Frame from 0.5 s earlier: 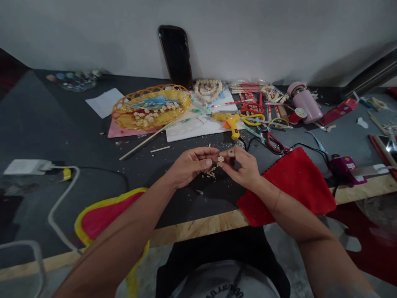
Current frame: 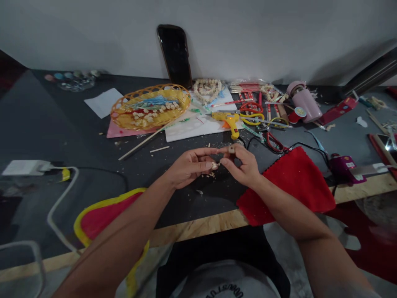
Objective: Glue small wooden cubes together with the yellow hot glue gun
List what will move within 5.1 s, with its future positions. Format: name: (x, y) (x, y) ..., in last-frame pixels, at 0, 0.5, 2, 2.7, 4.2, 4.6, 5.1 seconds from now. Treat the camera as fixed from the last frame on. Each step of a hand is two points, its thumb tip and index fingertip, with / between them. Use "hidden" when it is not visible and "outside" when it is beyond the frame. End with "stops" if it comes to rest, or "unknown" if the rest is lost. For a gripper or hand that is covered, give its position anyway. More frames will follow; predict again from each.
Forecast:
small cluster of glued wooden cubes: (214, 166) (214, 171) (215, 165) (217, 163) (215, 183) (206, 158) (205, 153)
left hand: (215, 165)/(219, 152) (213, 170)/(222, 155) (214, 166)/(216, 143) (215, 163)/(214, 142) (215, 184)/(226, 150) (205, 159)/(213, 145) (202, 155)/(202, 154)
right hand: (221, 161)/(220, 157) (227, 152)/(227, 157) (215, 169)/(215, 167) (218, 166)/(220, 168) (225, 152)/(224, 154) (247, 137)/(248, 153) (229, 151)/(234, 153)

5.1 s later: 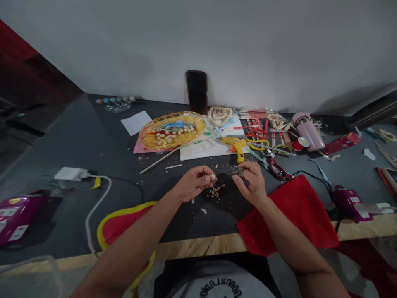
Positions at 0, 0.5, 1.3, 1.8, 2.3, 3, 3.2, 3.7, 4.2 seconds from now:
small cluster of glued wooden cubes: (213, 177) (219, 187) stops
left hand: (211, 179)/(211, 177) (221, 188)/(218, 186) (222, 189)/(218, 189) (222, 189)/(219, 188) (221, 189)/(219, 188) (222, 188)/(221, 187) (222, 186)/(221, 187) (221, 186)/(221, 189) (222, 187)/(223, 187)
right hand: (234, 176)/(239, 178) (222, 190)/(220, 185) (222, 191)/(220, 185) (222, 189)/(220, 185) (222, 189)/(220, 185) (222, 189)/(220, 185) (223, 188)/(220, 184) (223, 190)/(220, 185) (223, 188)/(223, 187)

